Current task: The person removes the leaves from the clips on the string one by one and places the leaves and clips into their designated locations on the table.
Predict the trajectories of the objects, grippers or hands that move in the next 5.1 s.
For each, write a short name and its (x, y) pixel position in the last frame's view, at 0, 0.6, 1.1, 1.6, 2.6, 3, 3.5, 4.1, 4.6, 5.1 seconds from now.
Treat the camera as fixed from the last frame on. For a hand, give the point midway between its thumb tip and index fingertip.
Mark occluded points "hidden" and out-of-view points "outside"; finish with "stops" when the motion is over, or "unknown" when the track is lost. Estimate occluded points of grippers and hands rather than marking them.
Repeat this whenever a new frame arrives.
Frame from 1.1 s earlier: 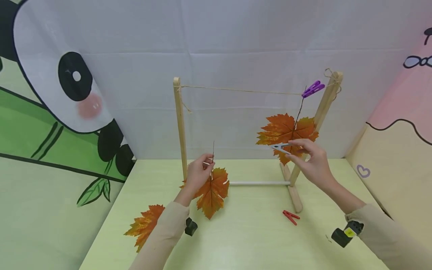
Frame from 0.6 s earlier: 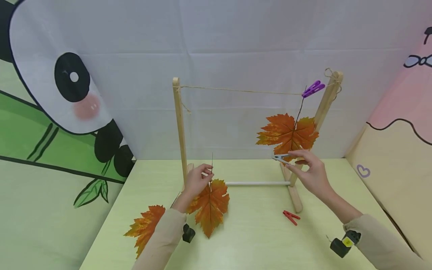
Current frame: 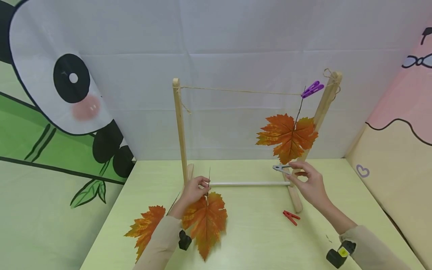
orange maple leaf: (207, 221) (206, 229) (206, 233) (207, 235) (208, 233) (207, 232) (208, 232) (209, 233) (216, 238) (216, 238)
gray clothespin: (282, 169) (281, 178) (283, 190) (284, 198) (284, 220) (284, 224) (285, 225) stops
left hand: (205, 185) (202, 192) (202, 197) (200, 203) (199, 202) (198, 201) (198, 201) (199, 200) (204, 192) (217, 180)
right hand: (281, 170) (279, 180) (280, 189) (280, 198) (281, 219) (282, 223) (284, 226) (283, 229) (283, 229) (283, 222)

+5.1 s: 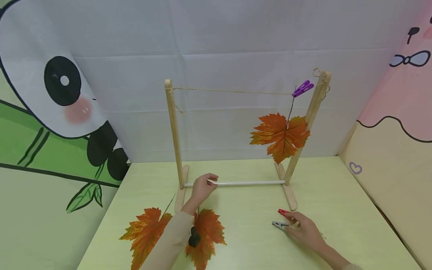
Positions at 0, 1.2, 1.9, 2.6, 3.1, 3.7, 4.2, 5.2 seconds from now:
orange maple leaf: (283, 135) (283, 135) (283, 135) (283, 135) (283, 135) (283, 135) (287, 140) (281, 144)
left hand: (213, 181) (236, 156) (249, 143) (265, 132) (277, 116) (285, 114) (287, 117) (284, 119)
right hand: (278, 220) (288, 164) (292, 138) (299, 109) (299, 97) (302, 90) (303, 90) (302, 87)

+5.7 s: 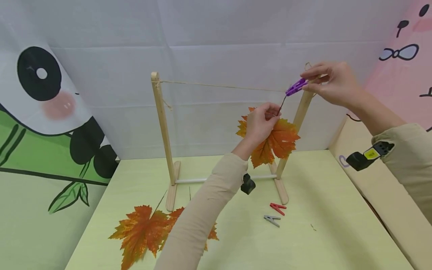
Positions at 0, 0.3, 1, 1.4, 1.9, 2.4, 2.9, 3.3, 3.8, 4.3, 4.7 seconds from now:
orange maple leaf: (271, 138) (270, 140) (256, 150) (246, 156) (233, 163) (226, 170) (221, 180) (217, 186) (215, 203) (217, 217) (215, 225)
purple clothespin: (296, 87) (294, 86) (294, 81) (292, 89) (289, 101) (281, 118) (279, 130) (277, 142) (273, 158) (270, 173) (267, 183)
left hand: (274, 114) (272, 116) (255, 126) (243, 134) (232, 139) (220, 146) (212, 159) (207, 165) (204, 178) (205, 190) (205, 196)
right hand: (295, 84) (295, 83) (295, 80) (292, 90) (288, 101) (279, 118) (277, 131) (275, 142) (271, 158) (267, 172) (263, 182)

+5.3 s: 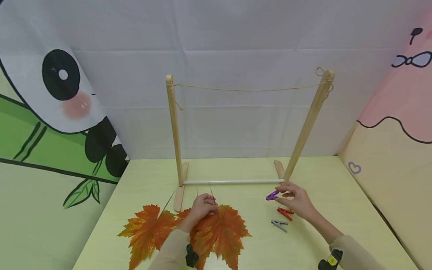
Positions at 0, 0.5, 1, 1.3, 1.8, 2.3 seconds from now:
purple clothespin: (273, 196) (273, 201) (270, 205) (269, 206) (263, 206) (257, 210)
left hand: (211, 203) (210, 206) (209, 203) (206, 201) (200, 206) (194, 212)
right hand: (268, 194) (268, 199) (266, 203) (264, 203) (257, 203) (255, 209)

